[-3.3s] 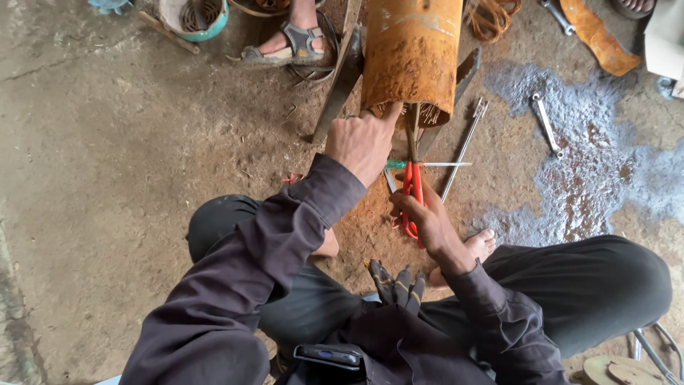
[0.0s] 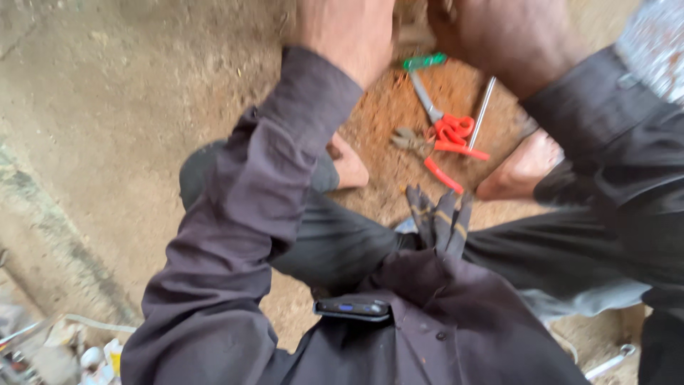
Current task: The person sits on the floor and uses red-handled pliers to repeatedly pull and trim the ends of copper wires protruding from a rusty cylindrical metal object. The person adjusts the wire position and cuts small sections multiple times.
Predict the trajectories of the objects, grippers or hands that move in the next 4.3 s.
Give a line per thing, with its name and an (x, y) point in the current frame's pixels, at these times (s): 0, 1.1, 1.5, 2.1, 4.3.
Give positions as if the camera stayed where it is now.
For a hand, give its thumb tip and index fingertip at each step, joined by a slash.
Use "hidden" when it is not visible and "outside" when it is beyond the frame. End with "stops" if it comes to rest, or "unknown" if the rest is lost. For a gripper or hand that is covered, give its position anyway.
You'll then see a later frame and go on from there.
left hand: (378, 12)/outside (404, 32)/outside (372, 22)/outside (374, 10)/outside (367, 17)/(364, 3)
right hand: (436, 3)/outside (457, 24)/outside (492, 6)/outside (472, 7)/outside (439, 21)/(447, 24)

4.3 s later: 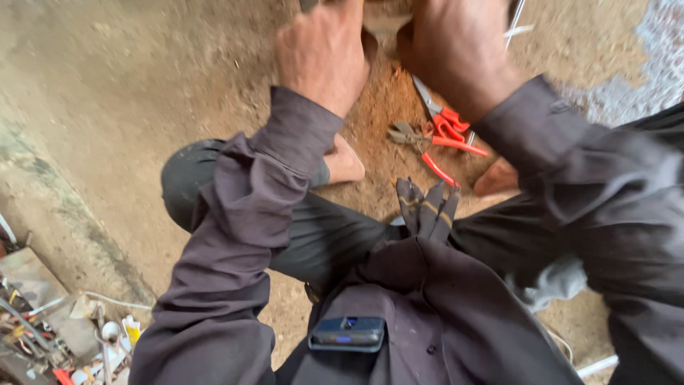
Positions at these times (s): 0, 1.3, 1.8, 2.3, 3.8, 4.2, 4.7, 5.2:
red-handled cutting pliers (snips): (425, 145) (425, 145) (425, 145) (425, 145) (429, 131) (432, 127) (470, 103) (420, 62)

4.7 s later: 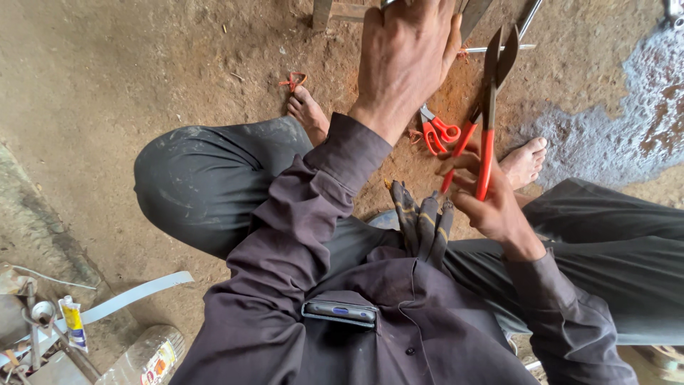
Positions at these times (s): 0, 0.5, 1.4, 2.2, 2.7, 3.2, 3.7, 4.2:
red-handled cutting pliers (snips): (484, 118) (449, 68) (451, 61) (444, 46) (449, 34) (447, 62) (443, 26) (436, 85)
left hand: (451, 7)/outside (415, 25)/outside (419, 25)/outside (484, 43)/(472, 11) (479, 25)/(464, 41) (444, 6)/(449, 13) (416, 24)/outside (422, 7)/outside
right hand: (457, 198)/(448, 157) (436, 157)/(416, 127) (438, 137)/(451, 90) (432, 116)/(471, 51) (417, 100)/(472, 52) (423, 104)/(422, 69) (425, 85)/(422, 56) (410, 146)/(401, 124)

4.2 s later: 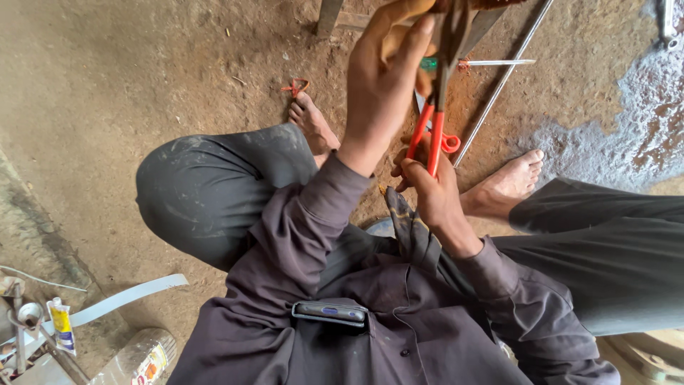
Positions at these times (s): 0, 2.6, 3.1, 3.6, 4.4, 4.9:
red-handled cutting pliers (snips): (437, 102) (422, 123) (407, 129) (410, 128) (414, 144) (418, 118)
right hand: (410, 160)/(401, 137) (396, 174)/(395, 153) (384, 180)/(385, 158) (387, 177)/(385, 161) (394, 171)/(388, 160) (392, 170)/(391, 152)

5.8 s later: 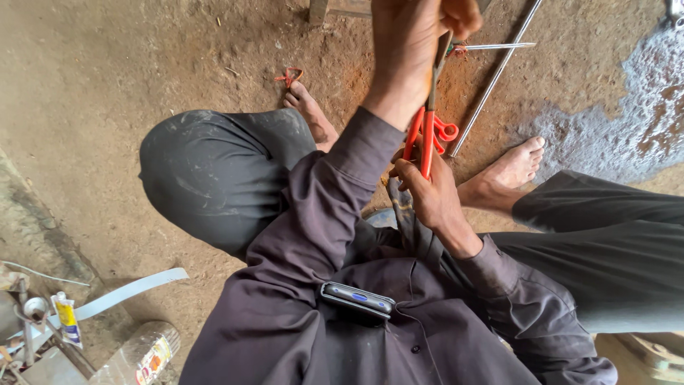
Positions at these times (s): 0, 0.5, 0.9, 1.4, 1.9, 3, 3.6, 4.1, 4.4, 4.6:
red-handled cutting pliers (snips): (429, 109) (433, 135) (430, 108) (440, 85) (449, 45) (443, 79) (447, 85) (448, 106) (444, 133) (442, 137)
left hand: outside/(465, 3) outside outside outside outside/(428, 8) outside/(417, 10) outside outside outside outside
right hand: (403, 162)/(401, 147) (411, 163)/(406, 147) (408, 163)/(412, 133) (417, 144)/(420, 116) (422, 117)/(430, 59) (420, 130)/(433, 101) (423, 138)/(430, 105) (424, 146)/(437, 100) (421, 140)/(430, 114) (419, 137)/(428, 113)

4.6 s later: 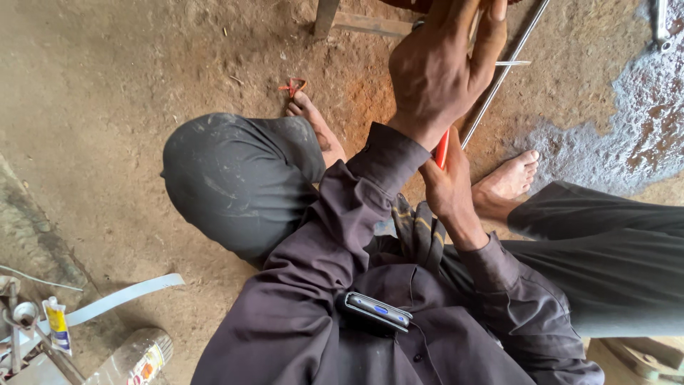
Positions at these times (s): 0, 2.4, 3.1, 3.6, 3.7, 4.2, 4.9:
red-handled cutting pliers (snips): (441, 148) (439, 113) (452, 90) (453, 89) (454, 83) (456, 56) (425, 76)
left hand: (495, 18)/outside (452, 15)/(451, 41) (446, 2)/(447, 34) (454, 8)/(437, 33) (451, 5)/(436, 32) outside/(431, 19) outside
right hand: (419, 148)/(428, 125) (415, 161)/(427, 126) (427, 148)/(435, 107) (428, 145)/(433, 106) (430, 139)/(434, 100) (431, 129)/(433, 69) (409, 118)/(425, 90)

